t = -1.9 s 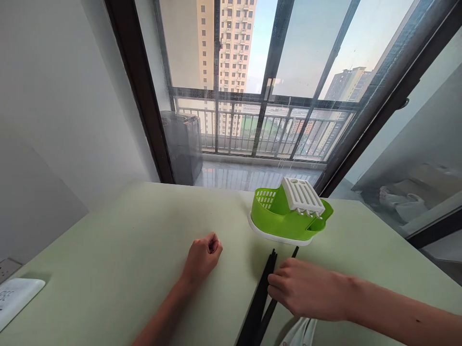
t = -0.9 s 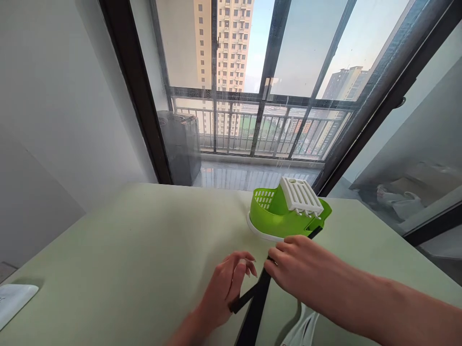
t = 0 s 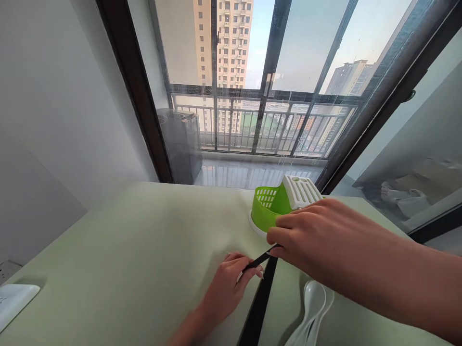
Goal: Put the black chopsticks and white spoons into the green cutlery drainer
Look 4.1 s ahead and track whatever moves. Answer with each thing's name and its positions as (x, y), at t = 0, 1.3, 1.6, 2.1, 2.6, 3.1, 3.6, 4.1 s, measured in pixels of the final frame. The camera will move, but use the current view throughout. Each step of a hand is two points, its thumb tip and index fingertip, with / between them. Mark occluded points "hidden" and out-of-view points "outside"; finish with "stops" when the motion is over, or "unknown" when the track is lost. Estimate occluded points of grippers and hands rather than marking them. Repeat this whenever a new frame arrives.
pair of black chopsticks: (282, 245) (297, 160) (293, 173) (278, 188) stops
left hand: (258, 266)/(263, 279) (228, 243)/(232, 235) (231, 243)/(235, 240) (234, 245)/(239, 246) (237, 246)/(242, 251) (239, 248)/(246, 256) stops

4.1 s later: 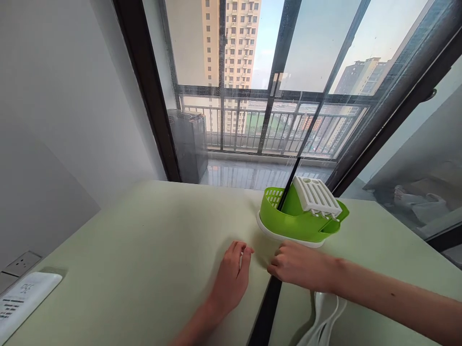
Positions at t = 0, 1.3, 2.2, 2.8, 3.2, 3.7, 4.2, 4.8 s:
pair of black chopsticks: (266, 299) (258, 279) (276, 245) (265, 240) (262, 235) (272, 209) (295, 171) (285, 188)
left hand: (248, 247)/(256, 256) (253, 251)/(255, 263) (258, 262)/(262, 272) (255, 259)/(261, 274) (256, 256)/(262, 278) (241, 241)/(245, 240) (229, 234)/(241, 243) (233, 235)/(245, 247)
right hand: (285, 265)/(284, 275) (275, 260)/(277, 269) (272, 250)/(284, 258) (257, 245)/(266, 254) (255, 238)/(265, 247) (284, 188)/(293, 197) (307, 145)/(316, 155) (290, 166)/(297, 174)

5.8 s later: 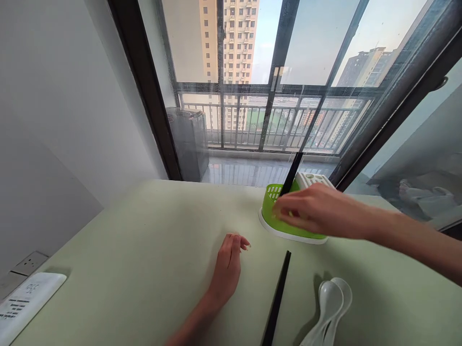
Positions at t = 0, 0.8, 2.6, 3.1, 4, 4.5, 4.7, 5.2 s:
pair of black chopsticks: (278, 298) (278, 298) (287, 240) (281, 252) stops
left hand: (237, 235)/(249, 247) (239, 235)/(250, 250) (267, 260)/(276, 273) (277, 275)/(282, 273) (277, 276)/(280, 273) (273, 275)/(279, 275) stops
right hand: (278, 215)/(278, 218) (289, 256)/(294, 266) (297, 231)/(297, 234) (287, 242)/(290, 251) unknown

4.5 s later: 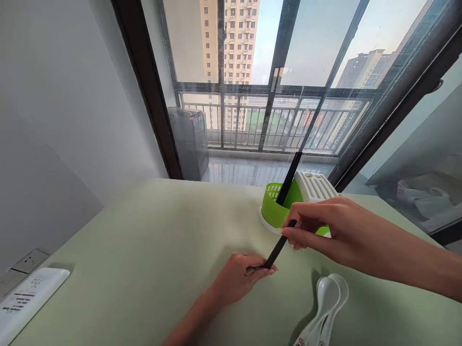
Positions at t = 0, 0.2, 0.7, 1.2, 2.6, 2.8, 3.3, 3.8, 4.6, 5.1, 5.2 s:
pair of black chopsticks: (279, 246) (279, 246) (279, 245) (323, 149) (285, 176) stops
white plastic spoon: (335, 311) (335, 311) (335, 311) (335, 311) (335, 311) (335, 311) (335, 311) (335, 311) (353, 312) (332, 222) (327, 202)
left hand: (273, 272)/(278, 272) (272, 271)/(277, 272) (273, 271)/(277, 273) (248, 236)/(247, 225) (249, 237)/(256, 244) (250, 237)/(256, 247) (250, 238)/(257, 248) stops
right hand: (282, 236)/(296, 245) (282, 236)/(295, 244) (287, 234)/(298, 240) (360, 118)/(355, 137) (292, 178)/(289, 179) (296, 218)/(293, 220) (327, 269)/(319, 268) (335, 273)/(331, 271) (349, 278)/(363, 287) unknown

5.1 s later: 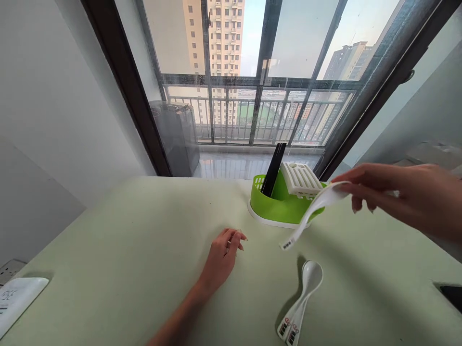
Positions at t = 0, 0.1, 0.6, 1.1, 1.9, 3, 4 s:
white plastic spoon: (311, 211) (306, 192) (276, 182) (275, 196) (279, 197) stops
white plastic spoon: (303, 296) (303, 296) (303, 296) (303, 296) (303, 296) (304, 297) (280, 161)

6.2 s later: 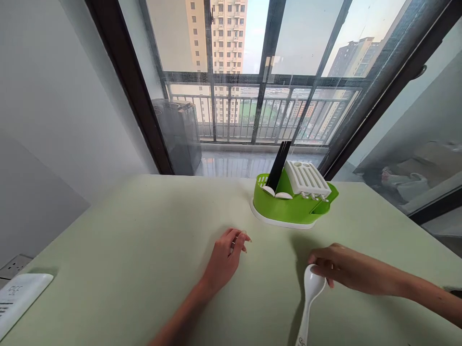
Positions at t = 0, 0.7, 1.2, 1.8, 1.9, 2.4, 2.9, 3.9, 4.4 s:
white plastic spoon: (308, 300) (285, 154) (269, 178) (261, 182) stops
green cutlery drainer: (293, 195) (293, 195) (293, 195) (293, 195) (293, 195) (293, 195) (292, 197) (306, 195) (338, 189)
right hand: (309, 263)/(315, 279) (309, 136)/(309, 139) (275, 170)/(277, 176) (261, 182)/(258, 177) (259, 182)/(257, 177) (264, 168)/(268, 168) (290, 173)/(296, 175) (307, 172)/(314, 173) (346, 170)/(354, 168)

